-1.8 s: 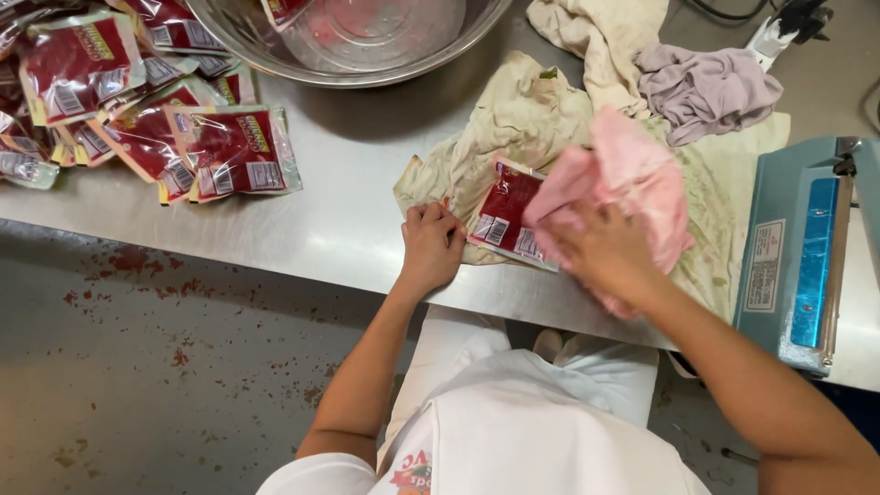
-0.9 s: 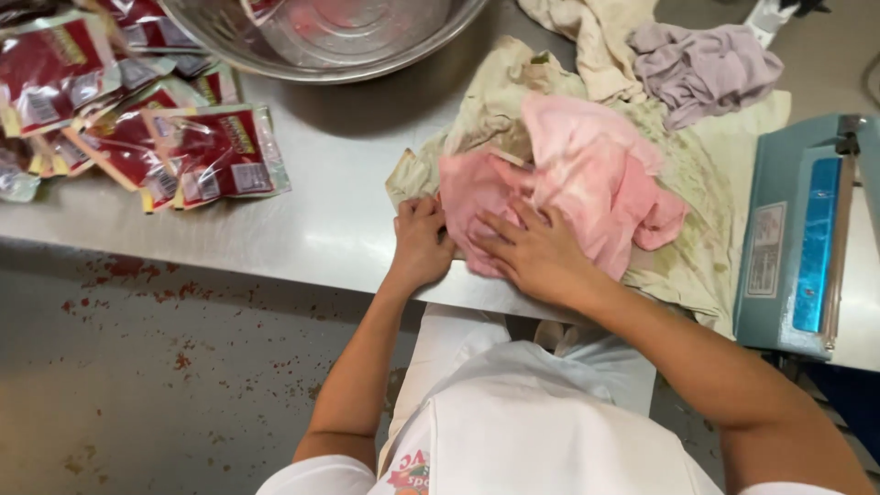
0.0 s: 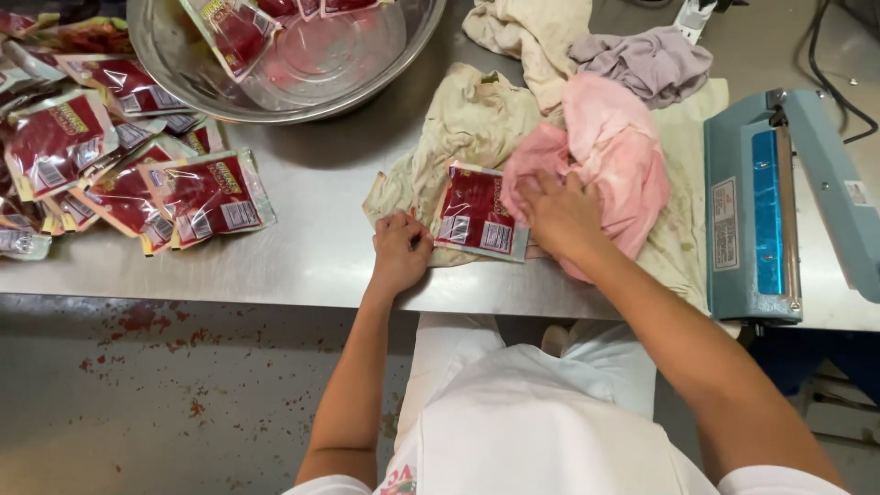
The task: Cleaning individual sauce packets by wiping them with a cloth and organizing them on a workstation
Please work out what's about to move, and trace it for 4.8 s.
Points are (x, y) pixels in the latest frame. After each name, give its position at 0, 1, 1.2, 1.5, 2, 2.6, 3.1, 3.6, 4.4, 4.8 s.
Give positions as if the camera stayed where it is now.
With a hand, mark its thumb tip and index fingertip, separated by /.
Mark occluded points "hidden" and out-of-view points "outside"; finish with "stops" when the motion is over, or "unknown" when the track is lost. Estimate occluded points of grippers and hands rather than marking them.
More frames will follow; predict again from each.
pink cloth: (594, 172) (546, 179) (565, 183) (590, 196) (608, 210) (622, 217) stops
red sauce packet: (481, 213) (456, 230) (474, 217) (481, 212) stops
left hand: (431, 239)/(428, 246) (429, 240)/(427, 245) (429, 239)/(426, 243) (429, 239)/(425, 244) (421, 228)/(416, 229) (525, 257)/(508, 237) (506, 245)/(500, 232) (503, 244)/(501, 238) (519, 213)/(510, 216) (523, 211)/(509, 213)
right hand: (521, 207)/(518, 192) (439, 214)/(433, 201) (486, 203)/(484, 184) (527, 230)/(517, 209) (538, 264)/(526, 242) (564, 256)/(545, 235) stops

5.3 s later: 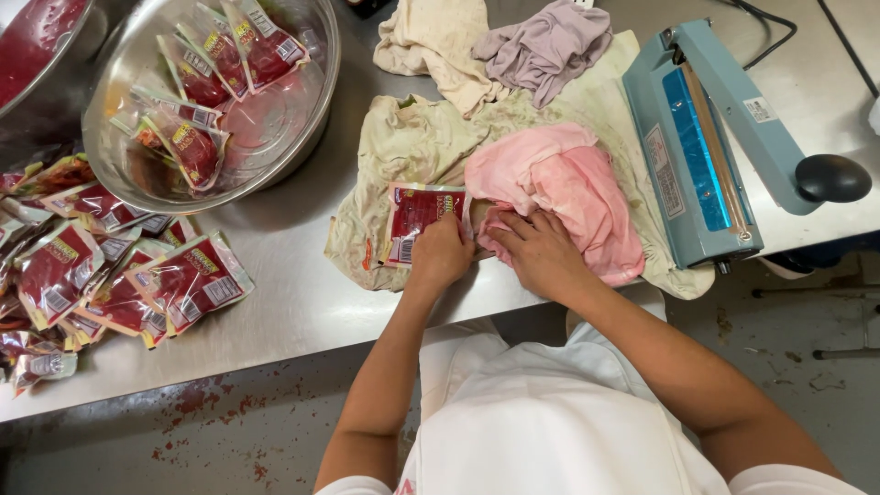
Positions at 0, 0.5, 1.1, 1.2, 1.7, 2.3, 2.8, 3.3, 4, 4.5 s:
pink cloth: (554, 195) (551, 187) (549, 191) (549, 192) (541, 194) (535, 193) (530, 188) (535, 183) (540, 182) (543, 172)
red sauce packet: (426, 224) (431, 223) (433, 222) (434, 222) (433, 220) (436, 227) (439, 222) (435, 222) (8, 246) outside
left hand: (469, 237)/(460, 237) (464, 243)/(460, 245) (459, 239)/(458, 243) (457, 237)/(457, 243) (456, 234)/(455, 239) (458, 275)/(457, 277) (462, 269)/(458, 276) (457, 272)/(451, 268) outside (159, 113)/(161, 101)
right hand: (511, 250)/(490, 232) (499, 235)/(481, 216) (494, 237)/(474, 218) (487, 261)/(471, 243) (482, 245)/(469, 230) (483, 245)/(469, 234) (472, 239)/(468, 241) (486, 226)/(467, 205) (504, 218)/(483, 193) (503, 212)/(482, 188)

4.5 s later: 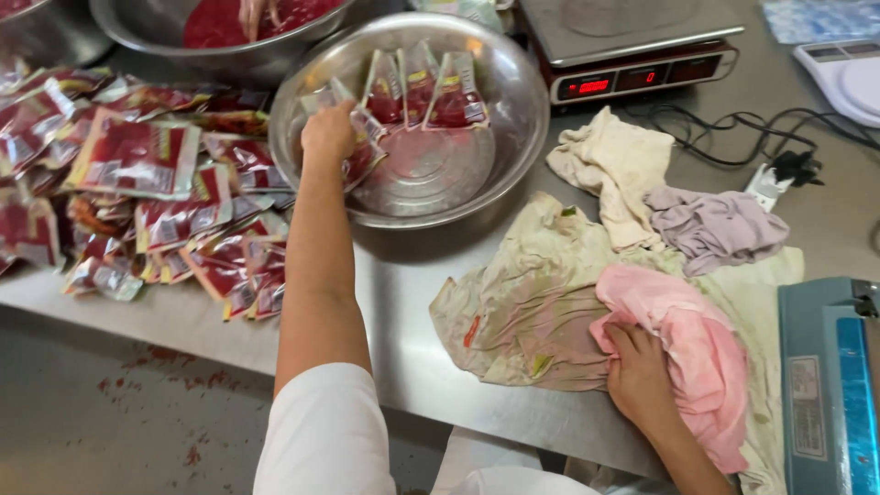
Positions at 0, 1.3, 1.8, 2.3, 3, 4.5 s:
pink cloth: (681, 346) (756, 399) (756, 399) (756, 399) (756, 399) (693, 362)
red sauce packet: (355, 148) (613, 377) (617, 374) (602, 349) (600, 352) (576, 347)
left hand: (350, 120)/(354, 109) (618, 378)/(633, 382) (616, 398)/(628, 401) (565, 332)/(570, 327) (558, 331)/(561, 320) (563, 325)/(562, 321)
right hand: (616, 360)/(608, 327) (618, 395)/(639, 360) (621, 375)/(625, 379) (652, 370)/(656, 374) (643, 359)/(642, 364) (627, 357)/(670, 313)

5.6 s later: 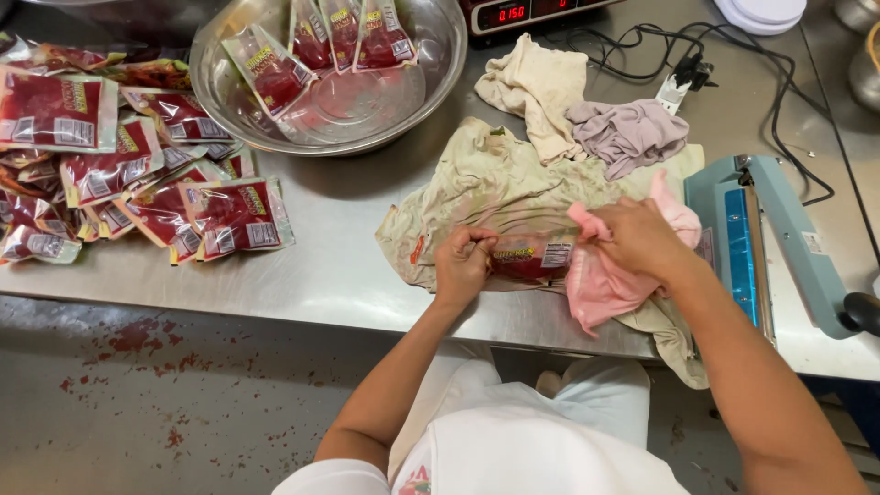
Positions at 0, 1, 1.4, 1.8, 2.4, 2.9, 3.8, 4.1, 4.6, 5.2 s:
pink cloth: (626, 258) (609, 262) (638, 213) (646, 224) (631, 207) stops
red sauce packet: (531, 256) (531, 266) (541, 258) (534, 260) (613, 277) (727, 293) (708, 250) stops
left hand: (496, 237)/(494, 237) (507, 251)/(507, 249) (504, 245)/(505, 247) (504, 243)/(502, 240) (567, 284)/(589, 253) (705, 287)/(699, 274) (697, 255)/(684, 238) (705, 248)/(685, 233) (699, 250)/(684, 234) (700, 256)/(687, 233)
right hand: (580, 245)/(585, 226) (571, 261)/(575, 240) (646, 192)/(663, 150) (542, 241)/(546, 207) (651, 276)/(655, 290) (787, 302)/(776, 312) (805, 307)/(808, 277) (783, 317)/(783, 297) (793, 319)/(781, 303) (807, 309)/(789, 297)

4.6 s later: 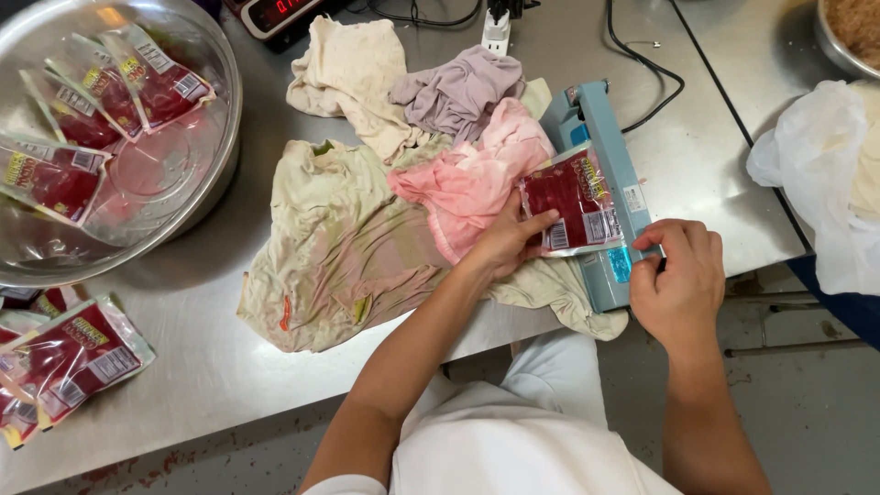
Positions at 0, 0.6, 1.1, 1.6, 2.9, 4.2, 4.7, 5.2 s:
pink cloth: (473, 180) (473, 180) (473, 180) (473, 180) (473, 180) (412, 230) (443, 223) (391, 248)
red sauce packet: (572, 202) (574, 205) (570, 205) (573, 204) (379, 282) (360, 289) (369, 274) (349, 298)
left hand: (557, 213)/(545, 193) (559, 219)/(548, 191) (560, 217)/(549, 192) (559, 216)/(549, 190) (353, 249)/(351, 221) (331, 302)/(328, 302) stops
right hand: (657, 263)/(642, 250) (660, 257)/(643, 246) (662, 263)/(645, 250) (664, 265)/(647, 254) (687, 217)/(684, 194) (371, 261)/(357, 251) (414, 263)/(392, 237) (337, 288)/(323, 271)

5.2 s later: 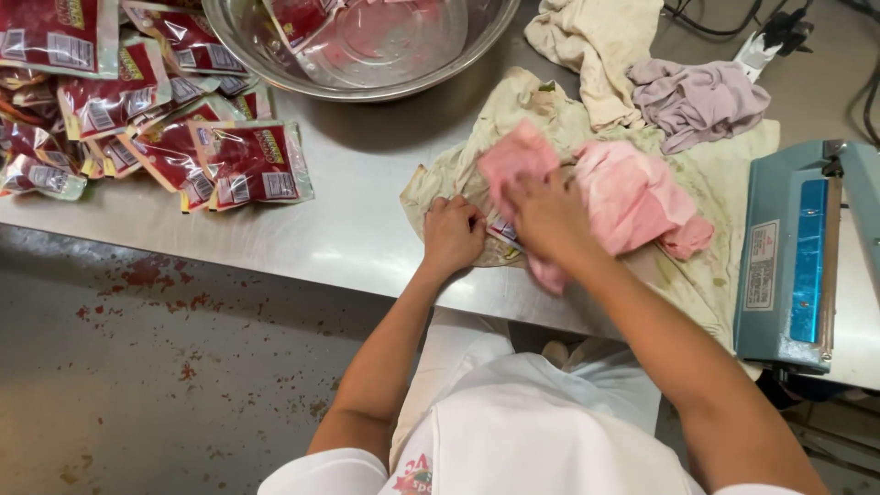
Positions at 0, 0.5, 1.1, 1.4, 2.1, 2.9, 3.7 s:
pink cloth: (605, 199) (673, 221) (616, 223) (688, 240) (690, 240) (648, 245) (652, 234)
red sauce packet: (505, 230) (536, 215) (514, 201) (505, 206) stops
left hand: (484, 224)/(478, 226) (486, 224)/(480, 222) (485, 219)/(477, 221) (464, 204)/(456, 191) (531, 243)/(525, 240) (529, 228)/(520, 234) (522, 274)/(517, 254)
right hand: (516, 213)/(504, 193) (594, 232)/(583, 199) (541, 274)/(520, 240) (602, 265)/(599, 236) (601, 239)/(630, 198) (545, 269)/(541, 250) (549, 242)/(548, 229)

